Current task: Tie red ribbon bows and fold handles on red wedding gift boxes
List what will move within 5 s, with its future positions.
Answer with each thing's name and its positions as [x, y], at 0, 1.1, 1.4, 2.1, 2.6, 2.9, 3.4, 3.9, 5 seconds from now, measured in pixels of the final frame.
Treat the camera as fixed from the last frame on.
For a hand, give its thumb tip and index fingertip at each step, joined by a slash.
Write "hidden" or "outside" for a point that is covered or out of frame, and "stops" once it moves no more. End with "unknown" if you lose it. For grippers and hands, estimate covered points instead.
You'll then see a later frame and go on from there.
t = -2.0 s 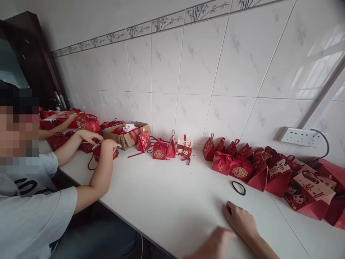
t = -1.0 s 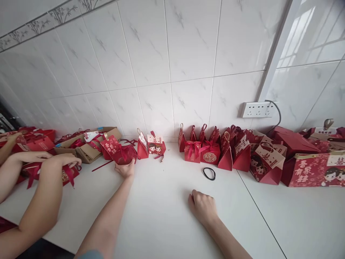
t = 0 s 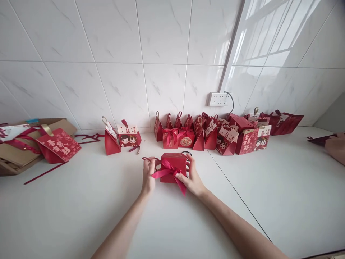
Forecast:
red gift box with ribbon bow: [173, 168] [178, 163] [178, 162] [171, 163] [174, 165] [170, 168] [169, 167] [173, 168] [177, 168]
left hand: [155, 159]/[156, 159] [171, 167]/[171, 172] [178, 174]/[180, 175] [158, 159]/[154, 160] [170, 168]/[165, 163] [170, 168]/[162, 163] [163, 163]/[160, 160] [164, 165]/[164, 168] [163, 164]/[163, 172]
right hand: [176, 172]/[185, 154] [183, 165]/[188, 156] [177, 170]/[187, 154] [177, 173]/[185, 152] [183, 167]/[186, 168] [180, 169]/[184, 170] [179, 168]/[183, 175] [186, 162]/[186, 169] [188, 160]/[193, 168]

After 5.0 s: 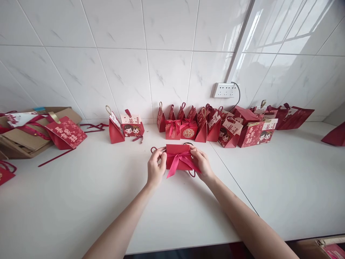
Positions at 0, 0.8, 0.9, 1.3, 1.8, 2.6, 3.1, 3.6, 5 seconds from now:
red gift box with ribbon bow: [179, 158] [178, 154] [179, 154] [177, 158] [179, 155] [181, 155] [181, 155] [198, 149] outside
left hand: [165, 154]/[165, 161] [152, 150]/[150, 150] [150, 150]/[149, 149] [166, 153]/[165, 154] [172, 160]/[174, 159] [177, 169]/[183, 168] [175, 167]/[180, 166] [157, 153]/[156, 156] [180, 166]/[177, 168]
right hand: [190, 150]/[194, 159] [183, 169]/[187, 140] [184, 168]/[189, 140] [182, 168]/[187, 144] [181, 167]/[190, 142] [182, 168]/[196, 143] [182, 168]/[196, 143] [218, 151]/[200, 150] outside

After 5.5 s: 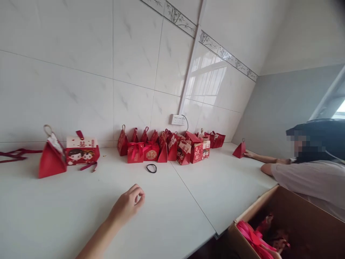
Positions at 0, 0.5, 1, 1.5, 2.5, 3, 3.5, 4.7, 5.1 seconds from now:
red printed gift box with gold loop handle: outside outside outside outside outside outside outside [149, 198] [150, 200]
left hand: [143, 195]/[141, 202] [134, 194]/[137, 196] [137, 195]/[138, 200] [133, 191]/[136, 181] outside outside outside [144, 176]/[141, 185] [147, 184]/[147, 186]

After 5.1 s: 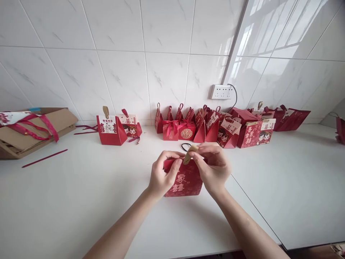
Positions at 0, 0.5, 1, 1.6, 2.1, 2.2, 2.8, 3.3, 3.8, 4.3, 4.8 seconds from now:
red printed gift box with gold loop handle: [183, 178] [183, 184] [180, 185] [186, 183] stops
left hand: [180, 160]/[180, 162] [180, 160]/[185, 154] [180, 161]/[187, 153] [179, 159]/[185, 151] stops
right hand: [192, 154]/[199, 155] [191, 155]/[184, 154] [189, 157]/[186, 155] [190, 160]/[187, 153] [189, 160]/[187, 154] [189, 161]/[187, 154] [188, 158]/[188, 161] [188, 158]/[190, 164] [188, 159]/[187, 161] stops

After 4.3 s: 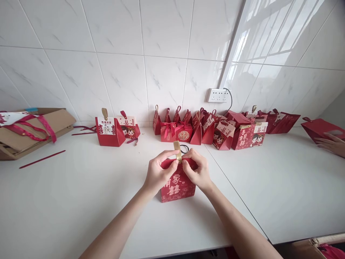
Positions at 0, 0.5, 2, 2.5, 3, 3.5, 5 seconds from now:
red printed gift box with gold loop handle: [178, 181] [178, 182] [177, 182] [177, 182] [177, 183] [176, 183] outside
left hand: [178, 160]/[179, 152] [179, 161]/[179, 153] [178, 161]/[171, 150] [178, 161]/[169, 153] [177, 161]/[168, 156] [177, 161]/[168, 156] outside/[193, 220]
right hand: [184, 160]/[183, 164] [184, 161]/[182, 163] [183, 162]/[186, 168] [184, 162]/[187, 168] [184, 162]/[186, 168] [183, 160]/[185, 167] outside

